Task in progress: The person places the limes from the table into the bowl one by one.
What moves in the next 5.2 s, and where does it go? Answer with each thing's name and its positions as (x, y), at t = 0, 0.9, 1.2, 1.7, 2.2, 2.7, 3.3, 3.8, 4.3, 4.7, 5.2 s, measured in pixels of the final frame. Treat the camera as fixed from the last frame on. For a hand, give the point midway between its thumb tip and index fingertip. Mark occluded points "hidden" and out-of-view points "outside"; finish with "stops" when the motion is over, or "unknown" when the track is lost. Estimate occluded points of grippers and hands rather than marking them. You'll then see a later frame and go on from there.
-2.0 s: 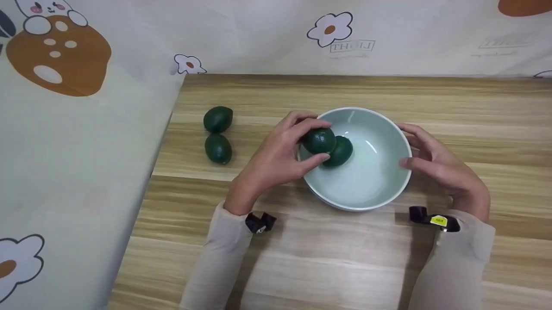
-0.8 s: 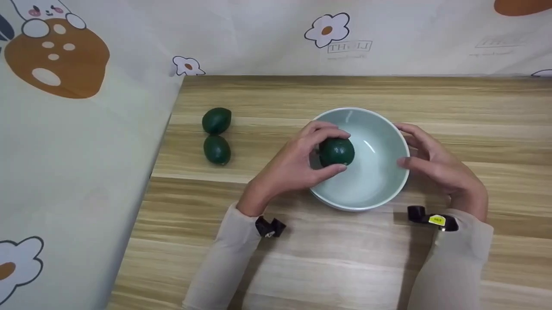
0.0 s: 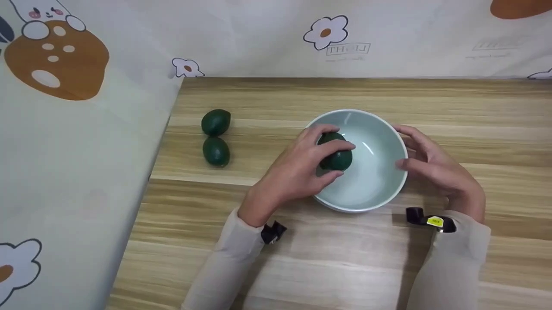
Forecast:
dark green lime: (337, 158) (338, 178) stops
left hand: (344, 165) (318, 147) (302, 149) (261, 145) (237, 154) (228, 154) (221, 155) (221, 154) (221, 154) (219, 154) (224, 147)

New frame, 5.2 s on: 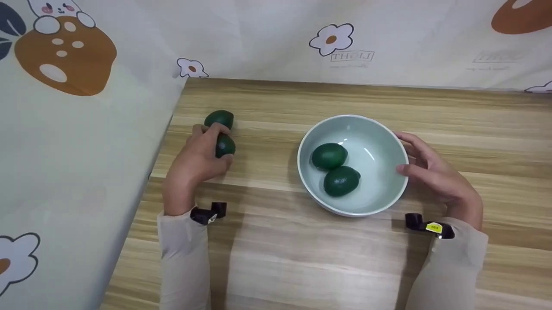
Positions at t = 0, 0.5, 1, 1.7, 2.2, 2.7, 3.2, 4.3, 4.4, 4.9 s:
dark green lime: (223, 146) (222, 137) (226, 132) (241, 131) (251, 128) (258, 126) (267, 126) (290, 130) (291, 130) (300, 130)
left hand: (226, 148) (227, 137) (231, 133) (246, 132) (254, 129) (260, 128) (269, 128) (294, 132) (296, 132) (305, 133)

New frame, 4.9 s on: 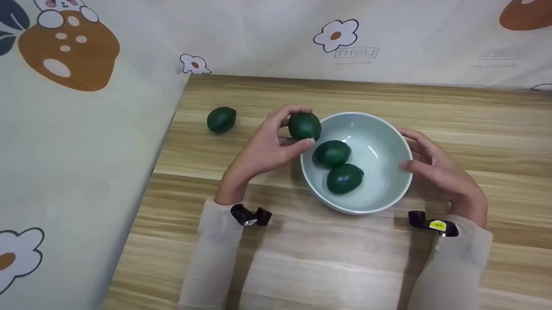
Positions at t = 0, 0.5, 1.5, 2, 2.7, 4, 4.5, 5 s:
dark green lime: (304, 127) (317, 131) (329, 137) (333, 140) (334, 143) (331, 147) (329, 148) (323, 146)
left hand: (309, 130) (323, 134) (334, 141) (339, 143) (341, 147) (337, 148) (335, 152) (334, 143)

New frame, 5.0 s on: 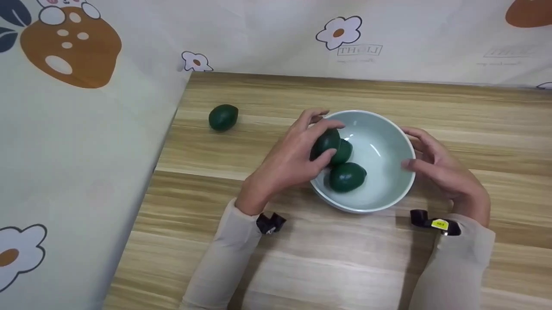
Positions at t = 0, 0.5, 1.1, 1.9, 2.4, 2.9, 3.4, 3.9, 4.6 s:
dark green lime: (325, 145) (336, 176) stops
left hand: (336, 142) (330, 135) (318, 125) (311, 123) (302, 121) (286, 117) (275, 115) (261, 112) (251, 114)

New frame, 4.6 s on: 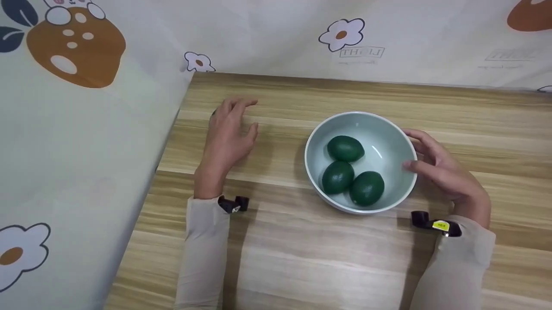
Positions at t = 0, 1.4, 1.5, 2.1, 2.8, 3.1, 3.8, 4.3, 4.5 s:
left hand: (254, 115) (240, 123) (240, 123) (234, 121) (224, 124) stops

